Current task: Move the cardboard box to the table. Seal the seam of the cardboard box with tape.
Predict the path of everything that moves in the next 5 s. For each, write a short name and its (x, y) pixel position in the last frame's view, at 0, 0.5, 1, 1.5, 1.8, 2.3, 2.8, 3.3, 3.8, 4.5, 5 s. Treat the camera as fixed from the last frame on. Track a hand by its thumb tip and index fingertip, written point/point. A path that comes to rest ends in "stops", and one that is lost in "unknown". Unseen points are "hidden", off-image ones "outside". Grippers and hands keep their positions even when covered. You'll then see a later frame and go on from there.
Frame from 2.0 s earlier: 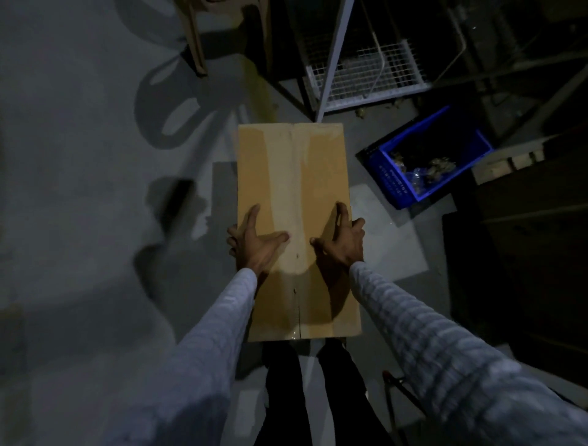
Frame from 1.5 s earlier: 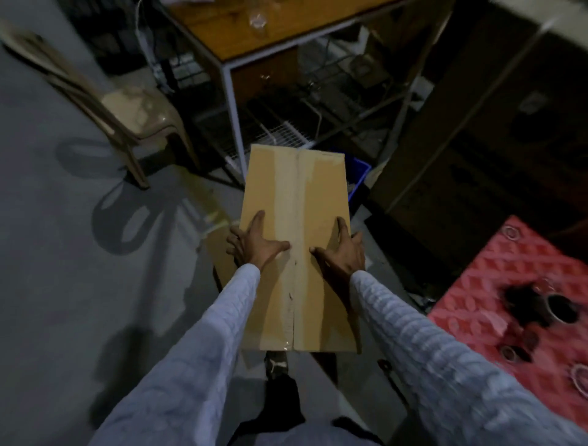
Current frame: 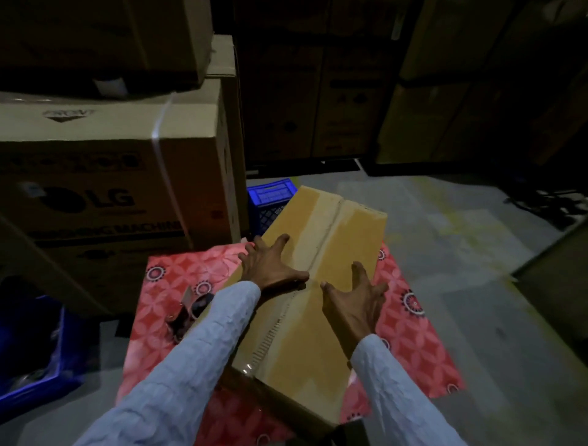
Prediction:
long brown cardboard box: (308, 290) (332, 272) (332, 272) (332, 274) (342, 280) (353, 275) (348, 267) (350, 262) (332, 278) (320, 282) (297, 288)
red tape dispenser gun: (188, 313) (188, 313) (188, 313) (188, 313) (188, 313) (188, 313) (188, 313) (188, 313) (197, 313) (184, 302) (135, 228)
left hand: (307, 278)/(288, 236) (331, 261)/(321, 223) (337, 260)/(325, 224) (327, 267)/(312, 234) (333, 282)/(327, 242) (331, 270)/(340, 235) (317, 258)/(318, 234) (232, 266)/(236, 255) (200, 327)/(194, 332) (185, 319)/(183, 326) (137, 253)/(149, 270)
right hand: (325, 281)/(356, 262) (332, 285)/(344, 258) (322, 284)/(322, 272) (331, 283)/(330, 276) (332, 295)/(334, 284) (323, 280)/(327, 275) (319, 267)/(325, 246) (252, 275)/(251, 254) (225, 286)/(232, 251) (201, 302)/(207, 260) (143, 345)/(143, 307)

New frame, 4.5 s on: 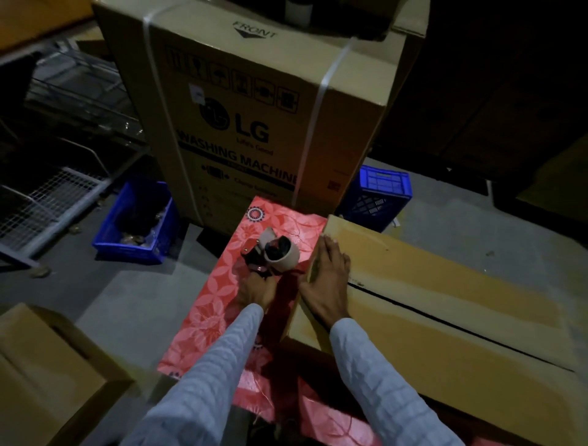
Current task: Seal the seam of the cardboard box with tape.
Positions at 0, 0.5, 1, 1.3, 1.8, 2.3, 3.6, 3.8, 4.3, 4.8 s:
long brown cardboard box: (436, 331) (416, 330) (435, 355) stops
red tape dispenser gun: (271, 256) (278, 175) (459, 231) (506, 255) (536, 272) (529, 278) (535, 305) (547, 312) (517, 307) (474, 310)
left hand: (271, 276)/(265, 279) (268, 202)/(273, 226) (441, 271)/(416, 275) (478, 288)/(450, 298) (503, 297)/(482, 309) (497, 315)/(466, 315) (494, 341)/(467, 327) (482, 335)/(486, 333) (452, 314)/(451, 317) (421, 315)/(415, 325)
right hand: (298, 276)/(320, 237) (240, 294)/(251, 256) (451, 256)/(432, 250) (513, 281)/(506, 257) (506, 288)/(528, 276) (514, 285)/(503, 282) (507, 322)/(513, 320) (536, 325)/(538, 316) (544, 322)/(545, 327) (524, 323)/(528, 328)

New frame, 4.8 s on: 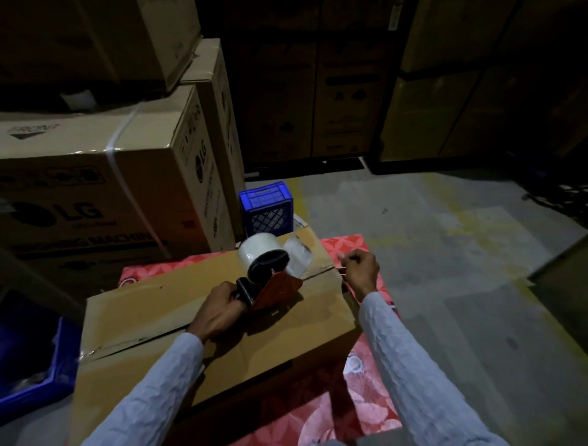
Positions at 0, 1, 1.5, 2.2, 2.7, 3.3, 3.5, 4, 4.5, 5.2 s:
long brown cardboard box: (221, 326) (221, 326) (221, 326) (221, 326) (221, 326) (221, 326) (221, 326) (221, 326) (221, 326) (200, 326)
red tape dispenser gun: (271, 274) (276, 280) (280, 281) (289, 257) (238, 289) (237, 290) (237, 287) (213, 296) (135, 332) (122, 332)
left hand: (249, 299)/(243, 310) (251, 306)/(245, 315) (253, 306)/(245, 315) (268, 282)/(261, 288) (214, 315)/(209, 320) (212, 317)/(207, 324) (212, 313)/(206, 324) (177, 331)/(172, 335) (99, 379)/(95, 377) (82, 377)/(85, 377)
right hand: (342, 261)/(341, 263) (337, 281)/(336, 278) (353, 274)/(348, 278) (329, 244)/(328, 241) (327, 244)/(332, 241) (264, 301)/(260, 277) (268, 301)/(264, 282) (260, 290)/(260, 287) (262, 290)/(261, 286) (171, 336)/(173, 323)

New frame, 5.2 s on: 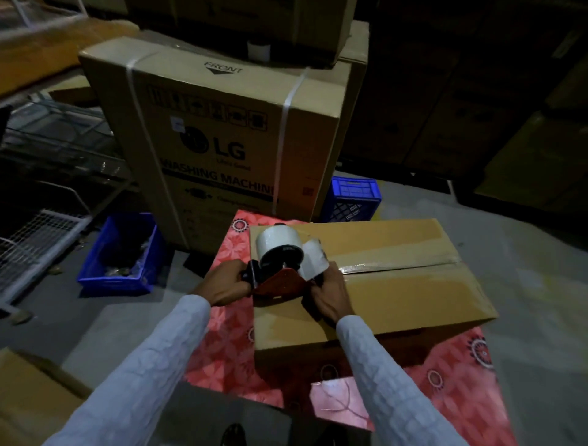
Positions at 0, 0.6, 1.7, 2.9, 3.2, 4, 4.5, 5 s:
long brown cardboard box: (363, 285) (357, 287) (365, 284) (401, 267) (405, 266) stops
red tape dispenser gun: (281, 263) (274, 263) (221, 272) (284, 294) (302, 291) (296, 295) (303, 292) (300, 297)
left hand: (249, 286)/(244, 287) (235, 282)/(227, 279) (191, 303)/(183, 293) (270, 321)/(259, 325) (273, 323)/(271, 320) (283, 321)/(281, 321) (278, 317)/(284, 322) (276, 322)/(274, 326)
right hand: (309, 283)/(310, 272) (301, 278)/(309, 276) (266, 285)/(267, 274) (344, 278)/(340, 273) (343, 278)/(340, 276) (278, 301)/(319, 280) (284, 292)/(321, 285) (281, 299)/(317, 276)

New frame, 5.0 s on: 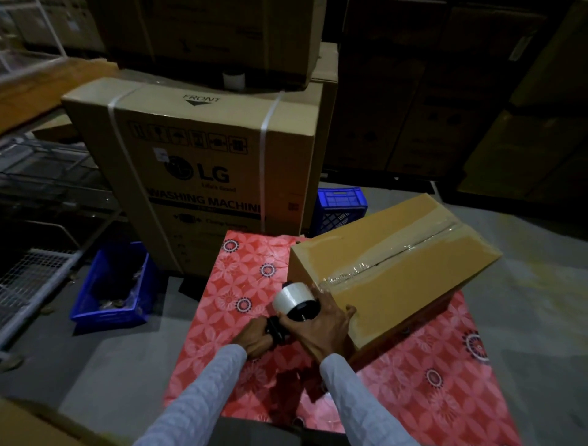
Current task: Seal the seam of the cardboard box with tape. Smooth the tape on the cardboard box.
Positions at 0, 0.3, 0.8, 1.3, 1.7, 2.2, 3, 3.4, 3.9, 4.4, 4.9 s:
long brown cardboard box: (390, 269) (390, 269) (383, 269) (401, 289) (412, 296) (413, 299) (415, 309) (412, 309) (409, 307) (398, 302) (405, 303)
red tape dispenser gun: (294, 311) (272, 317) (257, 330) stops
left hand: (274, 339)/(272, 343) (252, 338)/(243, 342) (247, 352)/(233, 338) (310, 297)/(315, 295) (320, 300)/(320, 292) (320, 299)/(318, 303) (326, 282)/(328, 271) (349, 279)/(352, 278) (369, 293)/(375, 290) (386, 292)/(386, 284) (419, 298)/(420, 293)
right hand: (275, 315)/(309, 289) (287, 315)/(307, 290) (318, 304)/(324, 271) (320, 298)/(322, 275) (330, 296)/(327, 278) (333, 298)/(337, 280) (356, 287)/(354, 284) (361, 292)/(368, 292) (387, 297)/(386, 293) (406, 301)/(401, 293) (434, 302)/(435, 296)

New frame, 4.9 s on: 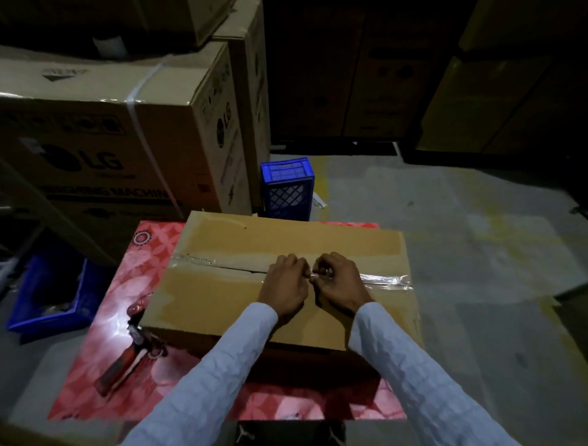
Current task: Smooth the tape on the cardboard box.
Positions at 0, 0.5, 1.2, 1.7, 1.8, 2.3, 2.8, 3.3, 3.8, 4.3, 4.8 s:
long brown cardboard box: (287, 285) (295, 286) (291, 281) (285, 282) (283, 282) (297, 266) (289, 265) (284, 267) (292, 294) (283, 281) (275, 267)
left hand: (300, 278)/(303, 272) (334, 280)/(335, 274) (342, 281)/(347, 273) (300, 298)/(301, 288) (284, 296)/(285, 288) (251, 247)/(254, 240) (235, 221)/(237, 217) (282, 320)/(284, 301) (312, 396)/(294, 362) (287, 380)/(282, 349) (274, 361)/(271, 333)
right hand: (317, 280)/(317, 273) (347, 283)/(343, 279) (349, 280)/(353, 277) (349, 277)/(328, 236) (348, 276)/(326, 235) (331, 282)/(346, 244) (294, 286)/(329, 258) (303, 299)/(329, 269) (314, 389)/(309, 365) (304, 380)/(301, 362) (294, 363)/(290, 350)

